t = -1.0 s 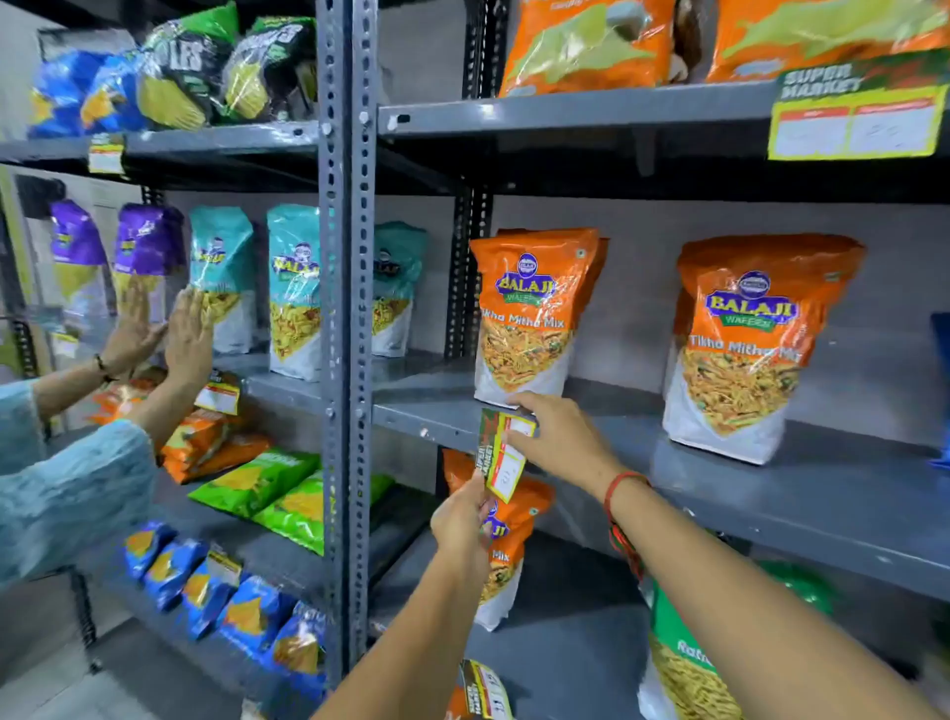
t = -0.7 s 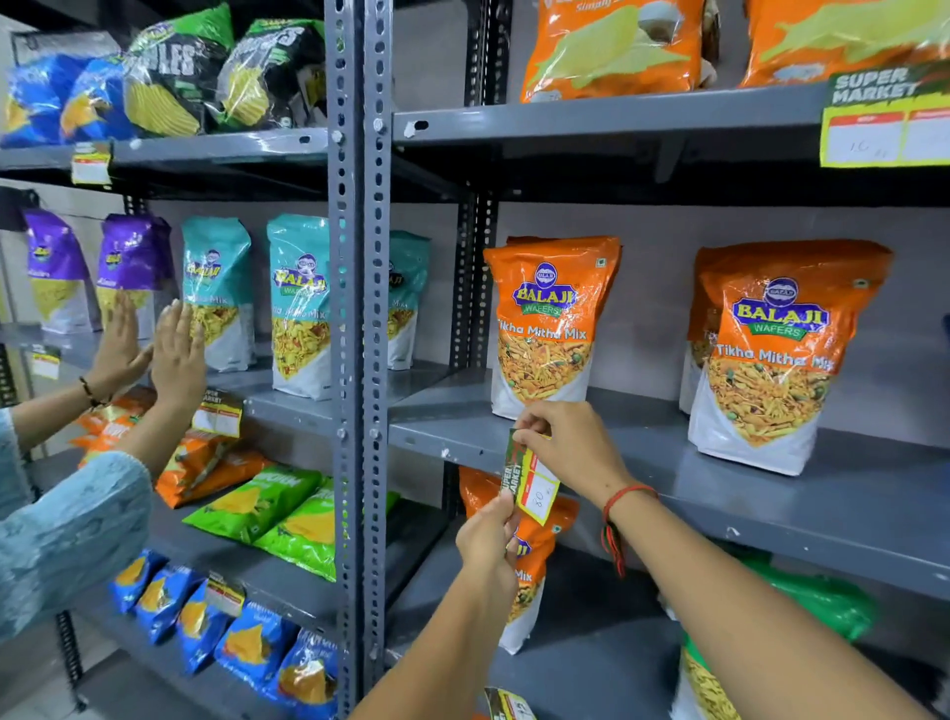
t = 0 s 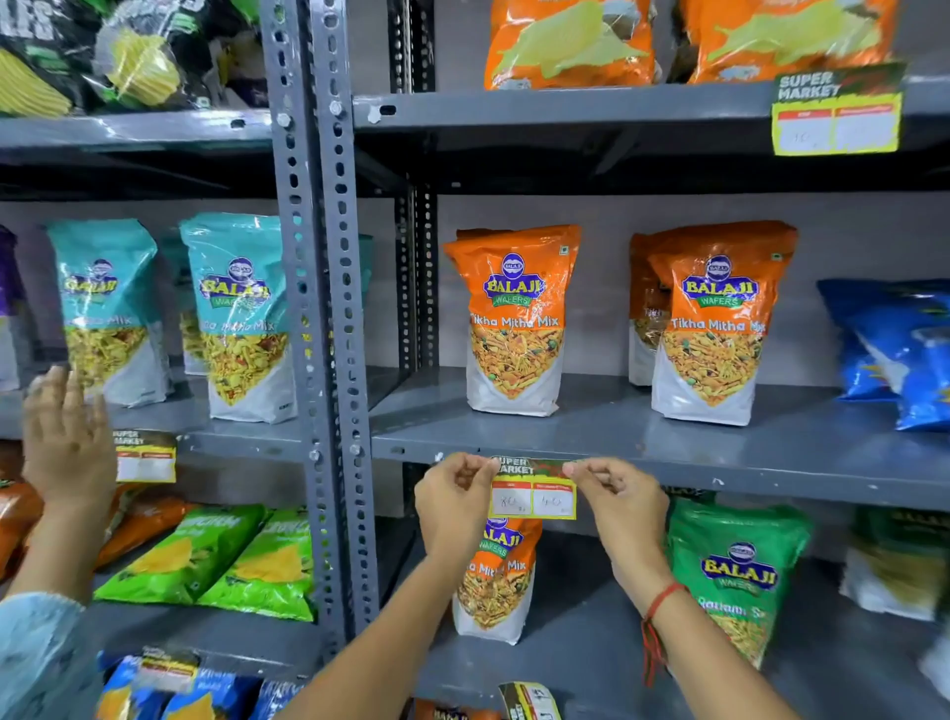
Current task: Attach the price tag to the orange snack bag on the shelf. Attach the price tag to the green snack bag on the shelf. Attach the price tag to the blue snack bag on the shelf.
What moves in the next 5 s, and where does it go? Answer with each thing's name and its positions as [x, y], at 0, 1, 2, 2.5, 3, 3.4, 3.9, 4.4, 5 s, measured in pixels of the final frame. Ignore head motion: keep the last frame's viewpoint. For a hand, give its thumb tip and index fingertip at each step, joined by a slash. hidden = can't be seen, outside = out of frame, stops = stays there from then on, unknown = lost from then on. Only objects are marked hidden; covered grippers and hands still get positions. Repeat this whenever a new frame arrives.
left hand: [494, 456]/[490, 476] [570, 404]/[549, 402] outside outside outside outside outside outside outside
right hand: [565, 467]/[570, 473] [661, 447]/[679, 455] outside outside outside outside outside outside outside

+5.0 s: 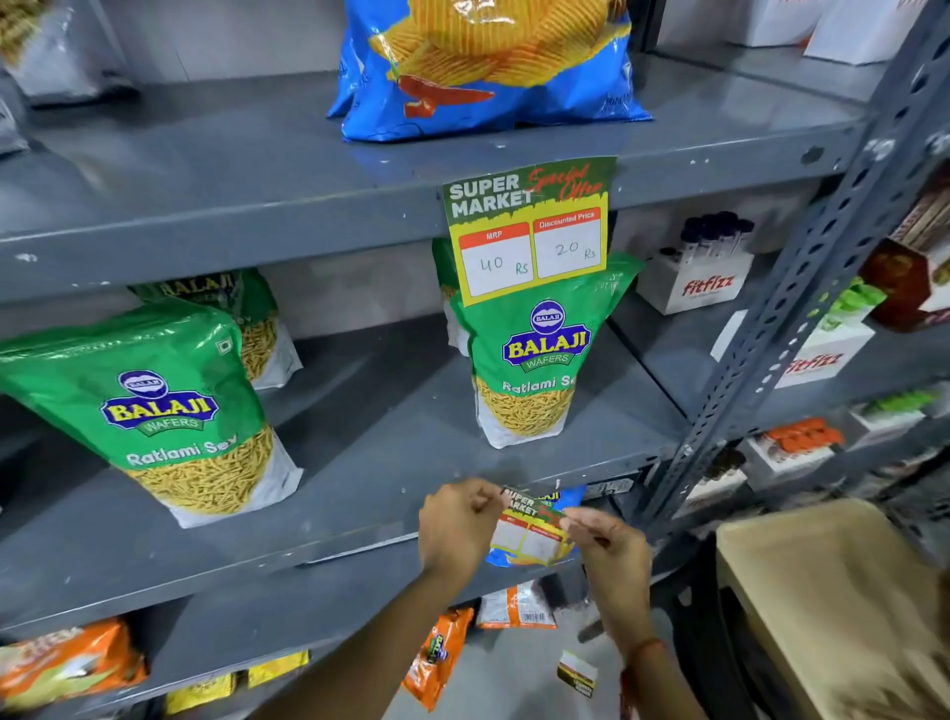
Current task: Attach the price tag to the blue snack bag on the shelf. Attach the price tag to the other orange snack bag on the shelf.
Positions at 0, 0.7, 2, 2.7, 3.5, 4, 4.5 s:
yellow-green supermarket price tag: [527, 527] [511, 513] [510, 512] hidden hidden hidden hidden
left hand: [504, 495]/[502, 498] [479, 512]/[482, 513] [317, 512]/[318, 526] outside outside outside outside
right hand: [565, 525]/[563, 522] [545, 499]/[549, 497] [462, 530]/[464, 532] outside outside outside outside

